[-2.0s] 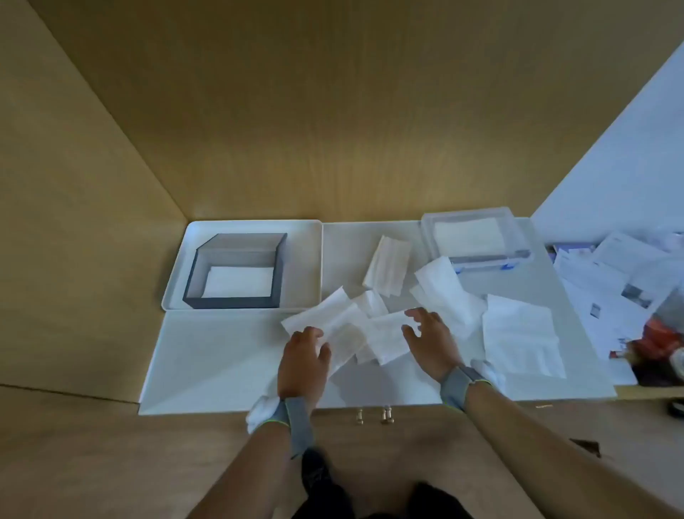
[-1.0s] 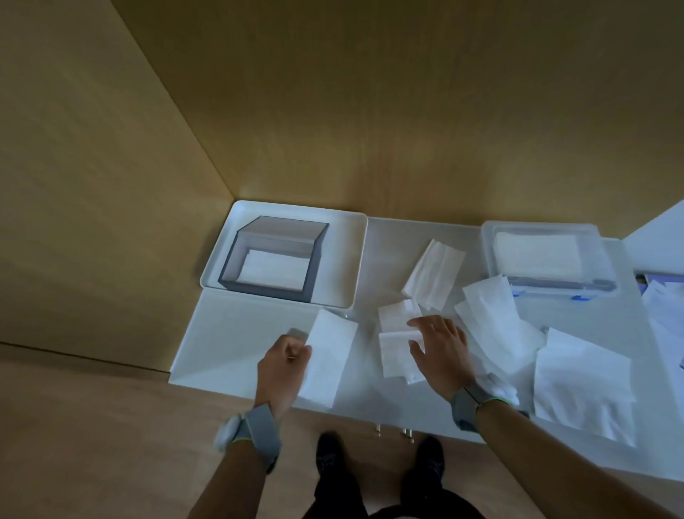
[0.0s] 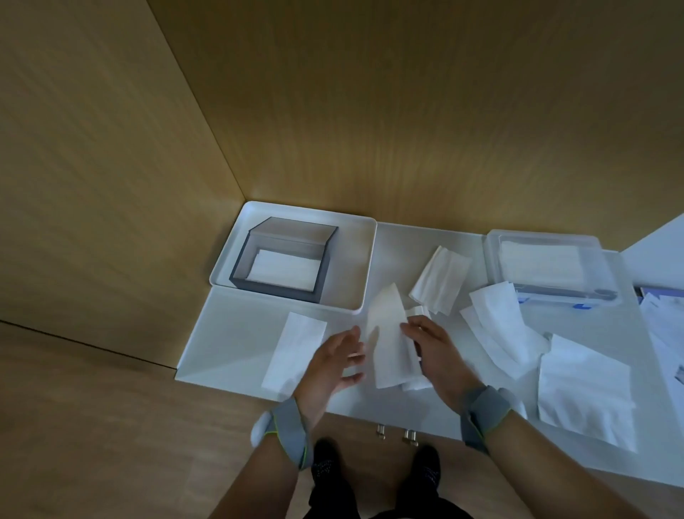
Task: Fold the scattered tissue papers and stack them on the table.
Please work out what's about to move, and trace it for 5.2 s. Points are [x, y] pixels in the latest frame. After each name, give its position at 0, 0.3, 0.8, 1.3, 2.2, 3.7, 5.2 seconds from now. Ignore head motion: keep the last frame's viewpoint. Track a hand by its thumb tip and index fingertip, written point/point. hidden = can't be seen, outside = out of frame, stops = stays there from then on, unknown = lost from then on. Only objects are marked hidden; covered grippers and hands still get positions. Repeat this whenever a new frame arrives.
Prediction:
white folded tissue: [389, 338] [339, 352] [334, 355] [308, 364] [296, 349] hidden hidden
white folded tissue: [418, 315] [418, 315] [418, 315] [418, 315] [404, 348] [295, 348] [289, 316]
white folded tissue: [440, 279] [440, 279] [440, 279] [440, 279] [440, 279] [440, 279] [339, 333]
left hand: [360, 333]/[365, 335] [339, 346]/[339, 338] [310, 337]/[312, 335] [305, 340]/[292, 346] [293, 325]/[283, 317] [292, 338]/[280, 341] [317, 329]/[314, 329]
right hand: [402, 327]/[397, 333] [366, 347]/[364, 344] [350, 338]/[335, 339] [355, 353]/[348, 358] [428, 346]/[427, 346] [435, 340]/[430, 341] [393, 385]/[401, 353]

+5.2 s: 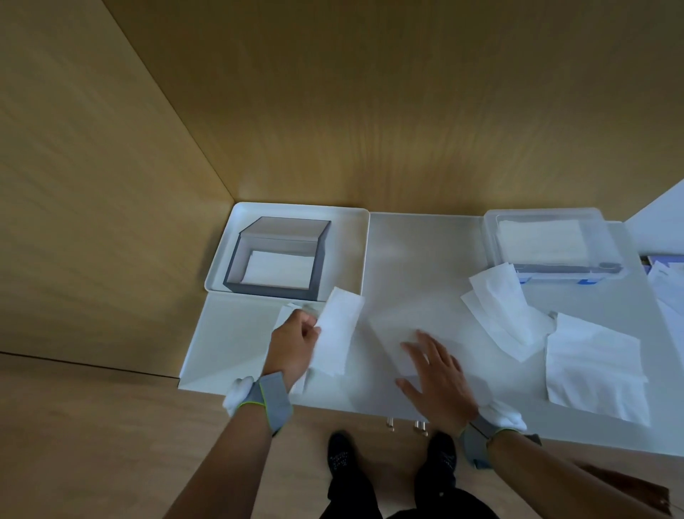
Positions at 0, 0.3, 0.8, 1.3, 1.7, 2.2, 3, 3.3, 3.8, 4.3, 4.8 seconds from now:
white folded tissue: [336, 331] [295, 344] [299, 336] [299, 336] [299, 336] [299, 336] hidden hidden hidden hidden hidden
white folded tissue: [501, 297] [501, 297] [501, 297] [496, 294] [458, 291] [366, 344] [295, 349] [304, 349] [302, 359] stops
white loosely folded tissue: [527, 335] [527, 335] [527, 335] [527, 335] [527, 335] [527, 335] [523, 329] [515, 324] [423, 349] [426, 353] [429, 352]
left hand: [316, 328]/[312, 328] [283, 341]/[275, 339] [275, 345]/[263, 340] [303, 361]/[300, 355] [310, 342]/[304, 351] [352, 330]/[351, 336] [287, 346]/[269, 339] [294, 340]/[287, 333] [382, 344]/[378, 333] [401, 339]/[394, 332] [414, 324]/[415, 333]
right hand: [397, 378]/[404, 345] [395, 380]/[403, 345] [457, 318]/[466, 300] [500, 294]/[512, 289] [460, 288]/[462, 300] [379, 322]/[373, 321] [469, 317]/[469, 307] [470, 340]/[494, 314] [394, 371]/[395, 333] [421, 362]/[433, 328] [411, 348]/[427, 315]

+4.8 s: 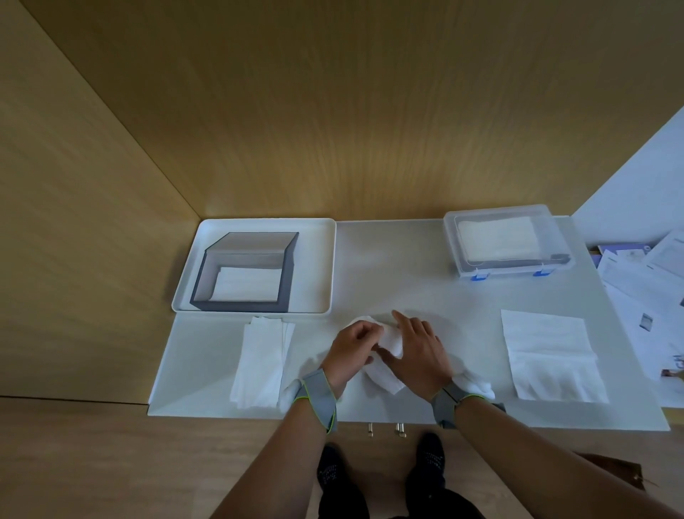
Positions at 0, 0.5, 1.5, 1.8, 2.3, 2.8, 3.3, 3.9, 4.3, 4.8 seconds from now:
white loosely folded tissue: [385, 351] [383, 348] [362, 353] [359, 372] [374, 377] [384, 367] [379, 364] [290, 371] [265, 365] [262, 361]
white square tissue: [553, 356] [553, 356] [553, 356] [553, 356] [553, 356] [553, 356] [553, 356] [553, 356] [553, 356] [511, 354]
left hand: [380, 326]/[383, 335] [364, 338]/[355, 336] [373, 347]/[374, 347] [341, 353]/[325, 349] [342, 361]/[335, 363] [377, 377]/[374, 374] [386, 385]/[382, 385] [290, 344]/[286, 352] [254, 350]/[246, 354] [258, 348]/[240, 348]
right hand: [381, 350]/[395, 317] [406, 331]/[391, 329] [380, 329]/[363, 346] [390, 355]/[381, 364] [408, 366]/[401, 372] [398, 359]/[381, 362] [382, 355]/[376, 367] [343, 347]/[336, 350] [453, 341]/[458, 330] [427, 347]/[459, 329]

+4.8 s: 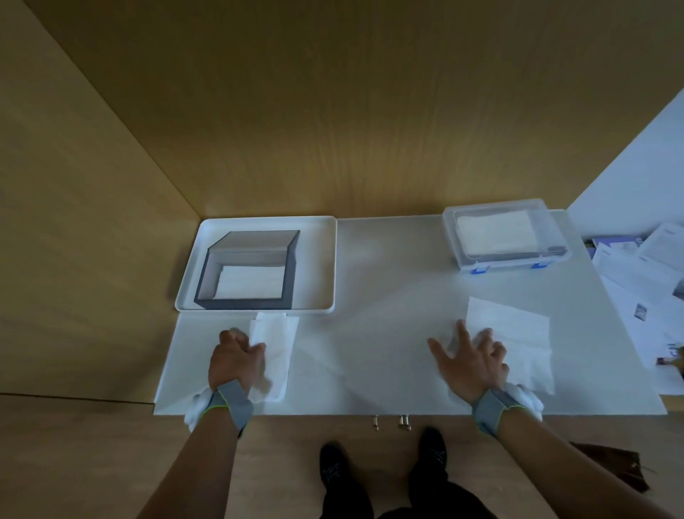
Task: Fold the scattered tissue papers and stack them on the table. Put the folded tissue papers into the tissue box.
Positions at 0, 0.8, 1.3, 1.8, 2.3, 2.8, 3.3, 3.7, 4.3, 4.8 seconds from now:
white square tissue: [513, 342] [364, 348] [366, 347] [371, 344] [271, 357] [267, 355] [278, 357] [273, 336] [237, 273] [242, 276]
left hand: [263, 345]/[245, 345] [358, 343]/[341, 322] [367, 347]/[349, 326] [356, 347]/[350, 350] [249, 356]/[251, 366] [262, 352]/[241, 350] [283, 360]/[275, 351] [275, 340]/[275, 324] [222, 270]/[213, 259] [224, 281]/[227, 272]
right hand: [431, 339]/[461, 321] [389, 367]/[387, 351] [379, 378]/[375, 357] [378, 377]/[377, 355] [373, 386]/[379, 360] [373, 390]/[381, 363] [337, 366]/[353, 331] [290, 328]/[298, 318] [277, 269]/[280, 253] [283, 285]/[276, 284]

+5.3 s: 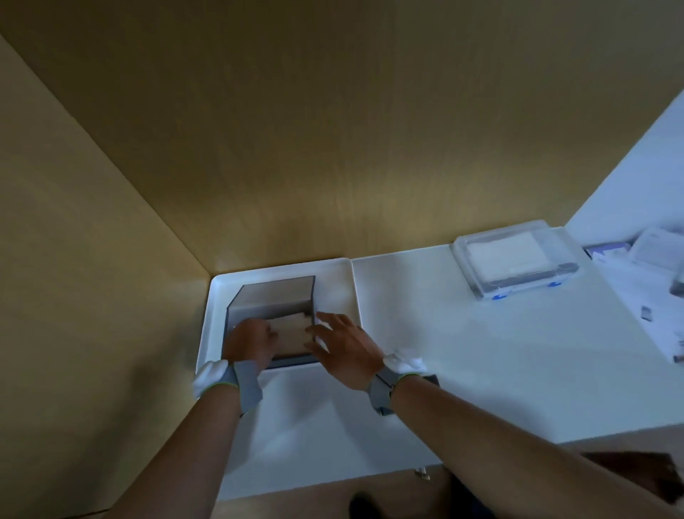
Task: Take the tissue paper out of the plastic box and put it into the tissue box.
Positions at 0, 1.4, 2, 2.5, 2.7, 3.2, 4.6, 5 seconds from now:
white square tissue: [289, 334] [254, 342] stops
thick stack of white tissues: [509, 256] [509, 256] [509, 256] [497, 259] [496, 257] [515, 242] [559, 308] [436, 318]
clear plastic box with hinged lid and blue latches: [516, 259] [520, 252] [525, 248] [525, 250] [524, 249] [523, 249] [508, 257] [508, 257]
left hand: [272, 329]/[270, 336] [516, 289]/[507, 256] [524, 249]/[513, 233] [523, 233]/[510, 225] [524, 232]/[510, 223] [527, 229]/[514, 221] [494, 262]/[477, 267] [388, 318]/[381, 326]
right hand: [311, 339]/[309, 327] [553, 274]/[533, 285] [556, 257]/[545, 259] [496, 260]/[524, 259] [492, 262]/[522, 255] [516, 236]/[523, 236] [551, 307]/[539, 307] [439, 312]/[426, 306]

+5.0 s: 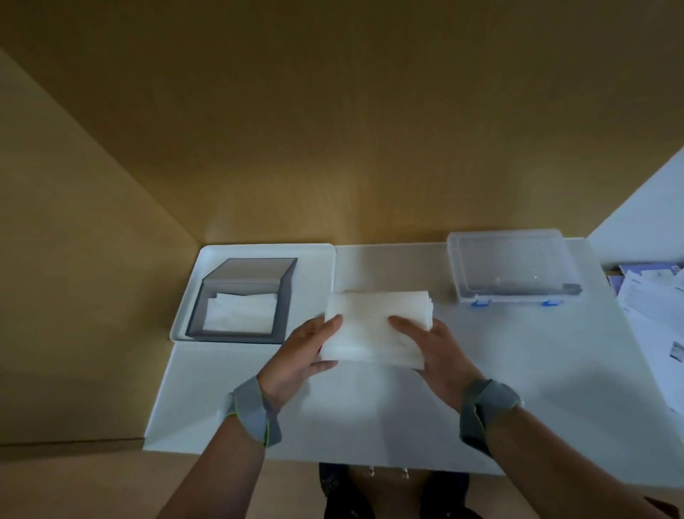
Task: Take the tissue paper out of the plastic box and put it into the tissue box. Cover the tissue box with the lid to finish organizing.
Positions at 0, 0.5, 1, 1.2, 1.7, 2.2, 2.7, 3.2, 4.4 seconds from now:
thick stack of white tissues: [376, 327] [241, 309] [208, 303] [210, 303] [207, 306] [196, 313] [196, 313] [196, 313] [219, 301]
dark gray tissue box with hinged lid: [243, 302] [243, 302] [243, 302] [243, 302] [243, 302] [246, 301] [246, 296] [239, 310] [251, 282]
left hand: [341, 317]/[341, 322] [241, 300]/[253, 303] [211, 298]/[199, 310] [215, 297]/[203, 301] [216, 309]/[220, 301] [207, 263]/[200, 261] [196, 285]/[203, 257] [191, 284]/[205, 277] [216, 280]/[209, 267]
right hand: [394, 320]/[388, 310] [269, 296]/[273, 288] [257, 295]/[272, 301] [260, 293]/[275, 296] [279, 309]/[270, 304] [274, 271]/[284, 261] [286, 288]/[281, 272] [286, 291]/[278, 283] [285, 291]/[287, 270]

